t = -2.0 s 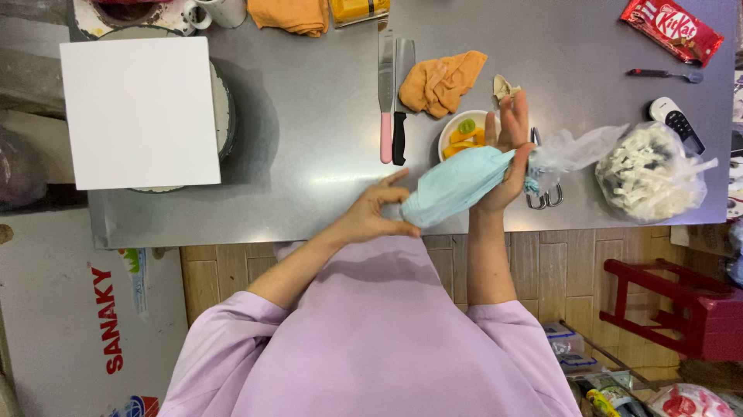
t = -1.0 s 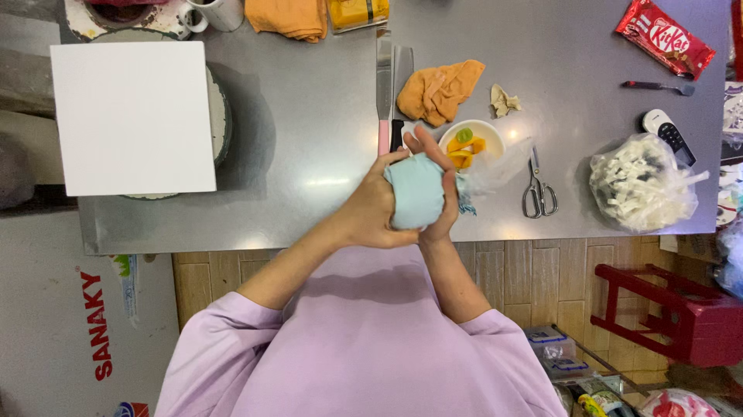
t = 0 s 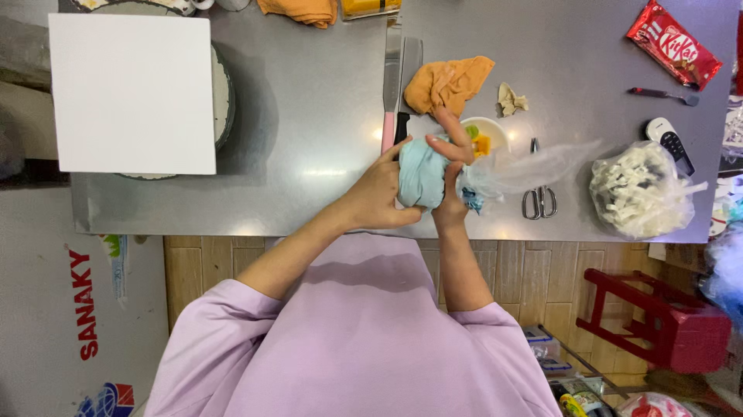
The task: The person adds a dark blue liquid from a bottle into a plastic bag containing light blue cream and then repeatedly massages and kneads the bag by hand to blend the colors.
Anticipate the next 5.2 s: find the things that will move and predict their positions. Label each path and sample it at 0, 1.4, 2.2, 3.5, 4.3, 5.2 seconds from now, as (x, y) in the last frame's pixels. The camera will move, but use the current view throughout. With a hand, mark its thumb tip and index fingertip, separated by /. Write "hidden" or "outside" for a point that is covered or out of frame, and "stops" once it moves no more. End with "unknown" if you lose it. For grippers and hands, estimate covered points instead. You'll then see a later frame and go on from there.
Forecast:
plastic piping bag of light blue cream: (423, 174) (539, 270) (399, 169) (252, 181) (417, 158) (401, 166)
white bowl of cut fruit: (481, 144) (478, 153) (177, 213) (73, 151) stops
left hand: (419, 213)/(429, 193) (455, 173)/(447, 148) (179, 245)/(176, 236) (245, 199)/(264, 143) (334, 176)/(329, 159) (363, 198)/(368, 169)
right hand: (460, 164)/(434, 134) (626, 279)/(587, 284) (436, 123)/(430, 148) (310, 156)/(288, 149) (541, 148)/(490, 169) (512, 201)/(452, 189)

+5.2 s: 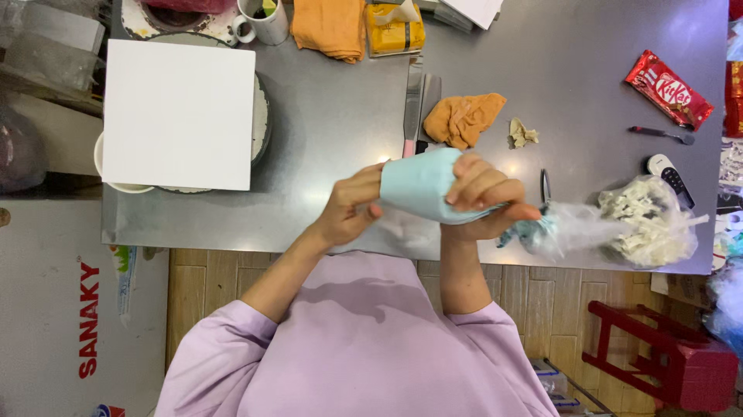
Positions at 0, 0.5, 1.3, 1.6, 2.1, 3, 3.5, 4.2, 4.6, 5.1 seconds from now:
plastic piping bag of light blue cream: (430, 185) (399, 201) (399, 183) (403, 199) (406, 198) (443, 214) (400, 194) (388, 190) (373, 162) (379, 158)
left hand: (393, 213)/(398, 187) (409, 251)/(400, 182) (409, 242)/(414, 181) (421, 244)/(396, 165) (414, 245)/(408, 201) (376, 262)/(366, 253) (397, 227)/(390, 168) (375, 165)/(368, 159) (323, 115)/(315, 123) (363, 174)/(353, 162)
right hand: (533, 219)/(477, 207) (445, 189)/(428, 146) (444, 183)/(422, 139) (449, 175)/(413, 146) (455, 185)/(413, 168) (536, 157)/(505, 187) (442, 175)/(417, 177) (374, 188)/(372, 170) (402, 201)/(405, 194) (380, 201)/(386, 176)

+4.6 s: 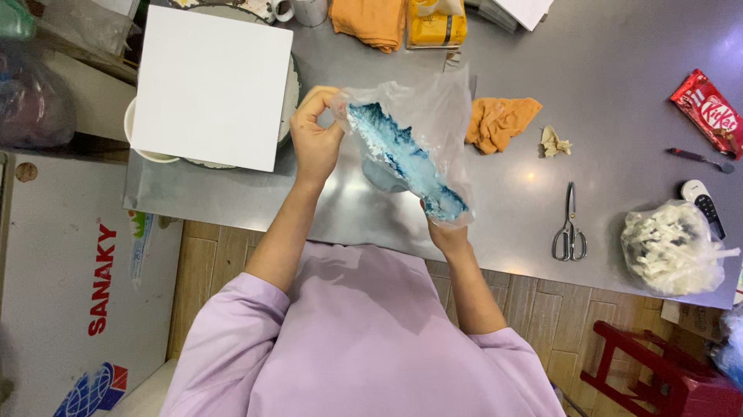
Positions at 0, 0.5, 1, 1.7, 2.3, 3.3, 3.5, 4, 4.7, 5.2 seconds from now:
plastic piping bag of light blue cream: (401, 156) (407, 152) (416, 168) (408, 181) (387, 102) (424, 109) (456, 115) (411, 148) (144, 230) outside
left hand: (357, 103)/(348, 110) (391, 168)/(381, 154) (377, 170)/(379, 167) (412, 202)/(406, 153) (390, 138)/(388, 125) (352, 125)/(356, 98) (354, 133)/(366, 115) (394, 191)/(376, 139) (114, 268)/(150, 240) outside
right hand: (423, 199)/(427, 192) (402, 197)/(410, 172) (425, 166)/(420, 148) (464, 168)/(450, 149) (384, 185)/(407, 146) (428, 154)/(410, 135) (466, 154)/(423, 139) (415, 165)/(402, 144) (133, 185)/(125, 185) outside/(9, 275)

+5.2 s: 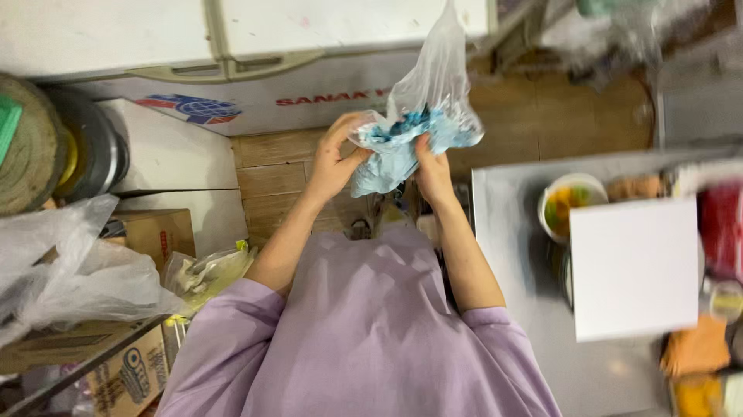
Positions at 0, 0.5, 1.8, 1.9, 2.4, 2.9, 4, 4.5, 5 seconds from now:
plastic piping bag of light blue cream: (401, 145) (349, 49) (246, 151) (233, 145) (233, 312) outside outside outside outside
left hand: (371, 152)/(374, 127) (343, 88)/(340, 65) (218, 151)/(184, 142) (211, 161)/(178, 151) (250, 292)/(246, 311) outside outside outside outside
right hand: (423, 135)/(416, 121) (352, 53)/(348, 43) (237, 114)/(234, 100) (226, 135)/(221, 123) (251, 269)/(231, 282) outside unknown

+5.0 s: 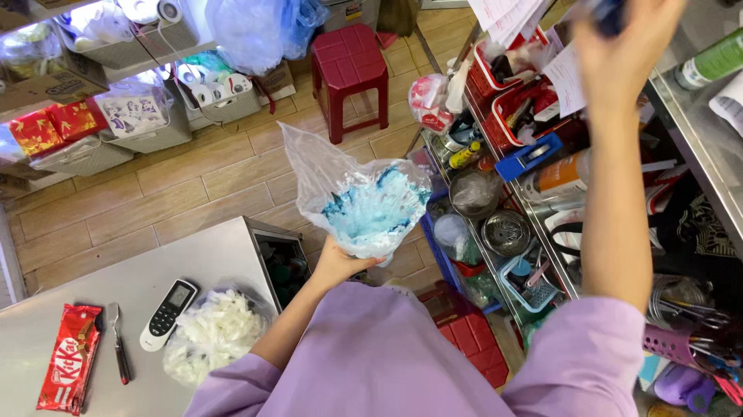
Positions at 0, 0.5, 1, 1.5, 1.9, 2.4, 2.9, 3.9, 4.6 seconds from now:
plastic piping bag of light blue cream: (371, 208) (409, 205) (425, 207) (466, 207) (466, 202) (486, 208) (461, 220) (492, 219) (494, 221)
blue food coloring bottle: hidden (544, 148) (566, 171) (606, 182) outside outside stops
green food coloring bottle: (713, 60) (713, 60) (713, 60) (713, 60) (713, 60) hidden hidden (705, 195) (695, 191)
left hand: (381, 261)/(374, 230) (405, 252)/(405, 219) (419, 253)/(420, 220) (456, 253)/(455, 221) (470, 253)/(465, 221) (489, 260)/(483, 227) (466, 263)/(461, 235) (484, 255)/(477, 228) (486, 257)/(478, 228)

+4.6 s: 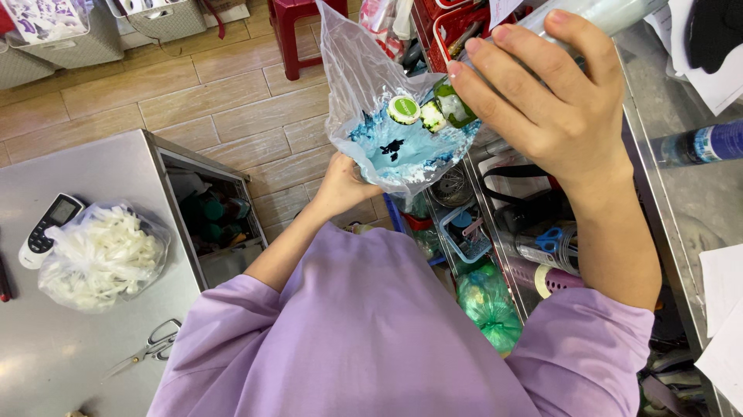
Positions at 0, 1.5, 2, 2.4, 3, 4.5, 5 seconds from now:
plastic piping bag of light blue cream: (401, 145) (408, 211) (307, 275) (231, 392) outside outside outside
green food coloring bottle: (546, 49) (742, 189) hidden hidden hidden hidden hidden
left hand: (390, 185)/(383, 151) (380, 209)/(375, 181) (297, 319)/(229, 275) outside outside outside outside
right hand: (477, 69)/(459, 65) (622, 214)/(722, 212) (356, 246)/(354, 232) (231, 390)/(220, 374) outside outside outside

